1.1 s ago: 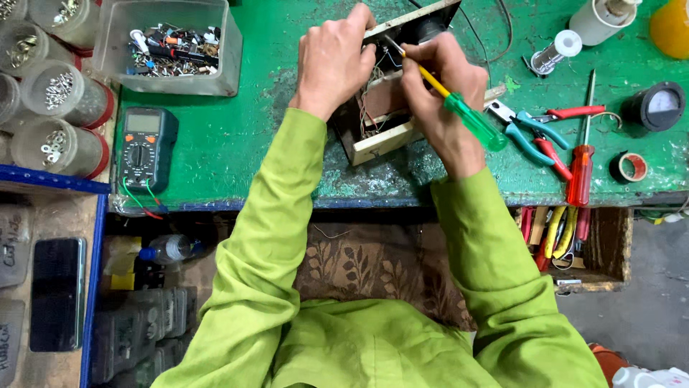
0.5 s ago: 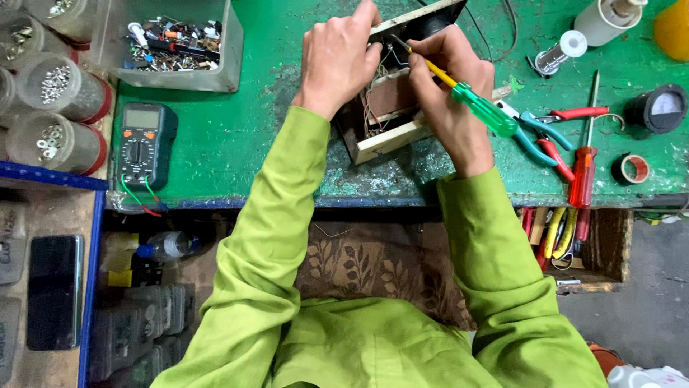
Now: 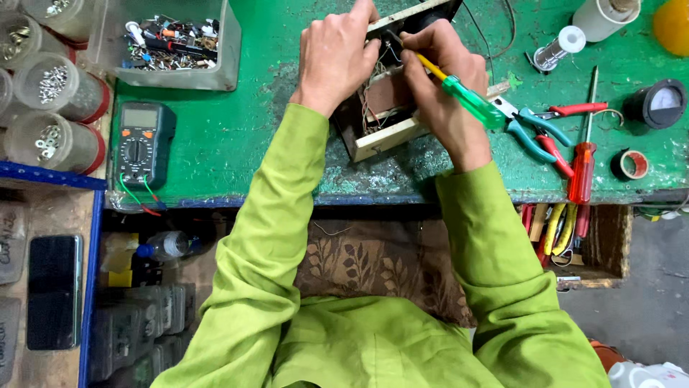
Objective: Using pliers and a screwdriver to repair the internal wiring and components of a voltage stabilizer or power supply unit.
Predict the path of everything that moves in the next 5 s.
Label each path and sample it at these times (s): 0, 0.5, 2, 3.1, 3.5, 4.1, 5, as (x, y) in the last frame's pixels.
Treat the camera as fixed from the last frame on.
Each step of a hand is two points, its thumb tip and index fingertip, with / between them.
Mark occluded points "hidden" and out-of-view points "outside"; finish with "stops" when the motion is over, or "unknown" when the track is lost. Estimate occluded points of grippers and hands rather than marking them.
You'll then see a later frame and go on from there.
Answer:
green-handled screwdriver with yellow shaft: (450, 84) (441, 84) (521, 69) (545, 85) (549, 91) (549, 87) (462, 70)
left hand: (376, 41)/(367, 20) (376, 41)/(369, 20) (390, 40)/(400, 5) (414, 26)/(413, 26) (422, 37)/(418, 28) outside (389, 11)/(405, 22)
right hand: (406, 53)/(409, 50) (401, 56)/(404, 48) (496, 20)/(468, 37) (533, 29)/(498, 36) (544, 33)/(506, 36) (534, 32)/(499, 31) (419, 46)/(426, 45)

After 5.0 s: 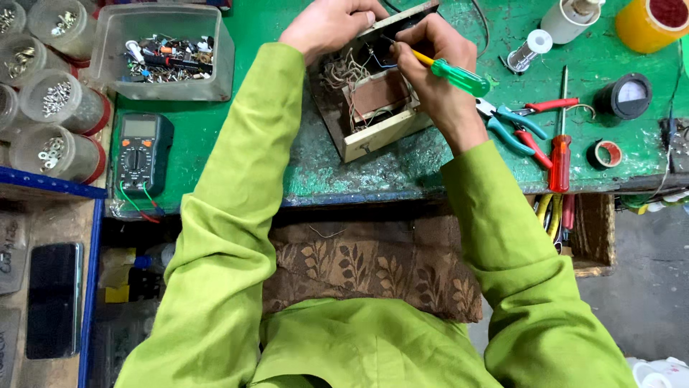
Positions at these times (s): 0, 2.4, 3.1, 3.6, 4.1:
green-handled screwdriver with yellow shaft: (437, 66) (530, 187) (505, 188) (505, 191) (516, 180)
right hand: (397, 46)/(403, 44) (507, 133)/(512, 123) (488, 144)/(487, 143) (487, 146)/(484, 146) (498, 141)/(502, 128)

